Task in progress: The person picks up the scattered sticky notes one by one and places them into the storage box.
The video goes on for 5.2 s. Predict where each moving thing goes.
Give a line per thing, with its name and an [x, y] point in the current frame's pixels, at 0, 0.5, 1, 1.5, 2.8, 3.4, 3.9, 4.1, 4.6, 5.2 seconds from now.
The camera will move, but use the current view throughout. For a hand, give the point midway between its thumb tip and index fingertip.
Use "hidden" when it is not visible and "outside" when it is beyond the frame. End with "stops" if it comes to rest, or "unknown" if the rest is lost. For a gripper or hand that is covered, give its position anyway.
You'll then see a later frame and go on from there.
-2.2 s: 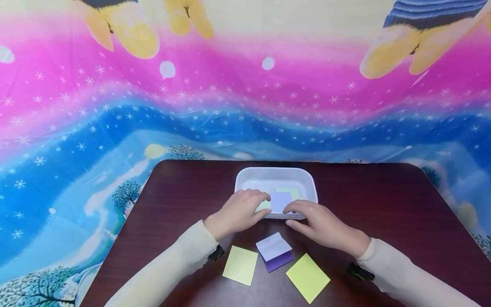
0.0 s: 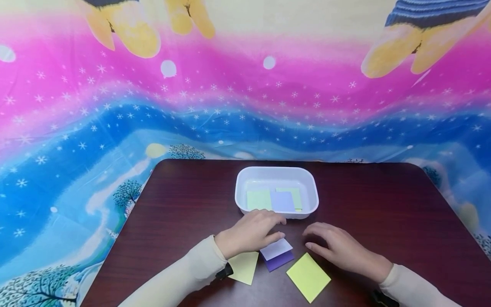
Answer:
bright yellow sticky note pad: [309, 277] [309, 277] [309, 277] [309, 277] [312, 274] [313, 273] [317, 267] [318, 265] [319, 259] [321, 252]
left hand: [287, 230] [292, 236] [295, 239] [296, 240] [298, 242] [299, 242] [301, 241] [302, 241] [302, 239] [302, 234]
right hand: [307, 242] [310, 247] [310, 250] [308, 260] [315, 272] [310, 261] [313, 255] [314, 254] [316, 248] [319, 241]

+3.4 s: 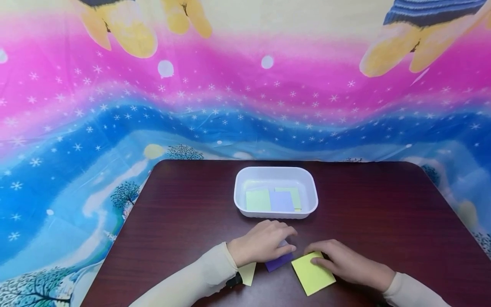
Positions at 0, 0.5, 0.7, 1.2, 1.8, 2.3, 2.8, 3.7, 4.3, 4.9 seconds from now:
bright yellow sticky note pad: [313, 273] [317, 267] [317, 266] [319, 260] [321, 253] [322, 248] [321, 244] [320, 233] [320, 226] [318, 219]
left hand: [298, 243] [301, 242] [301, 241] [301, 239] [301, 234] [300, 229] [300, 226] [297, 221] [296, 217] [295, 213]
right hand: [310, 261] [313, 255] [314, 254] [315, 248] [318, 241] [319, 237] [319, 231] [321, 221] [320, 216] [320, 210]

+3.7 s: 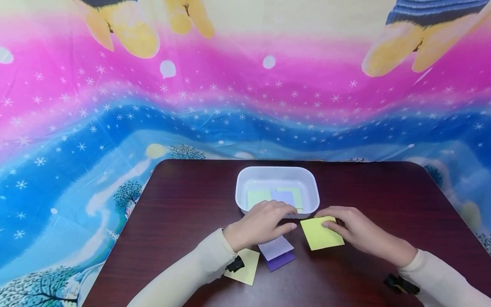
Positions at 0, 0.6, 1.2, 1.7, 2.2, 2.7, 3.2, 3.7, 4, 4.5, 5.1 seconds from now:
bright yellow sticky note pad: [322, 233] [322, 226] [320, 219] [318, 214] [316, 210] [312, 207] [308, 204] [303, 201] [300, 200] [297, 198] [293, 194]
left hand: [299, 221] [297, 217] [296, 213] [294, 211] [291, 209] [289, 207] [286, 204] [284, 202] [282, 201] [280, 200] [278, 198]
right hand: [322, 221] [322, 216] [322, 210] [320, 206] [317, 201] [313, 198] [309, 195] [305, 193] [302, 193] [300, 189] [296, 186]

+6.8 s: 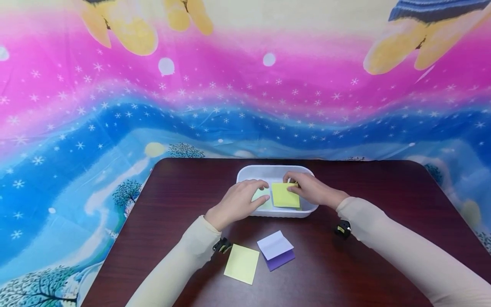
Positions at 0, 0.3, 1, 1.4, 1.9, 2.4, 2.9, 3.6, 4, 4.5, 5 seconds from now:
left hand: [271, 193] [271, 193] [271, 193] [272, 193] [272, 193] [272, 193] [271, 194] [271, 198] [269, 200] [268, 203] [266, 205]
right hand: [288, 188] [288, 188] [286, 189] [286, 188] [286, 189] [284, 187] [284, 187] [283, 192] [282, 196] [282, 201] [284, 207]

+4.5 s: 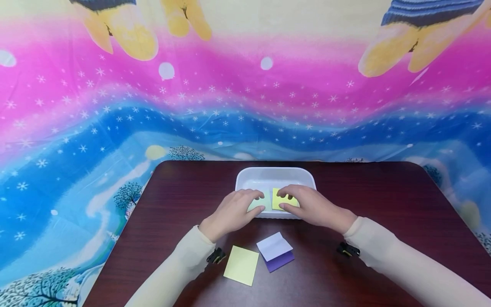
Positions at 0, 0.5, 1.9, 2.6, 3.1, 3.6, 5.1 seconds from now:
left hand: [267, 203] [265, 206] [261, 215] [263, 222] [262, 226] [258, 231] [248, 260]
right hand: [281, 201] [283, 208] [284, 223] [282, 232] [281, 236] [279, 237] [277, 238]

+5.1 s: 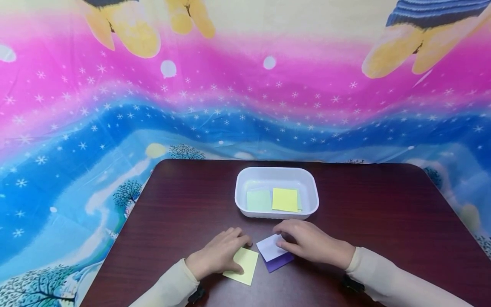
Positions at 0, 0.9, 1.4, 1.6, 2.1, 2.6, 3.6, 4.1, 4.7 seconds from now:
pale yellow sticky note pad: [241, 266] [240, 264] [240, 261] [239, 261] [236, 255] [234, 252] [232, 242] [233, 238] [235, 231]
left hand: [248, 261] [246, 261] [247, 255] [246, 253] [243, 248] [241, 246] [239, 236] [240, 232] [243, 226]
right hand: [278, 239] [276, 238] [275, 237] [275, 237] [273, 236] [272, 235] [269, 232] [267, 230] [269, 227]

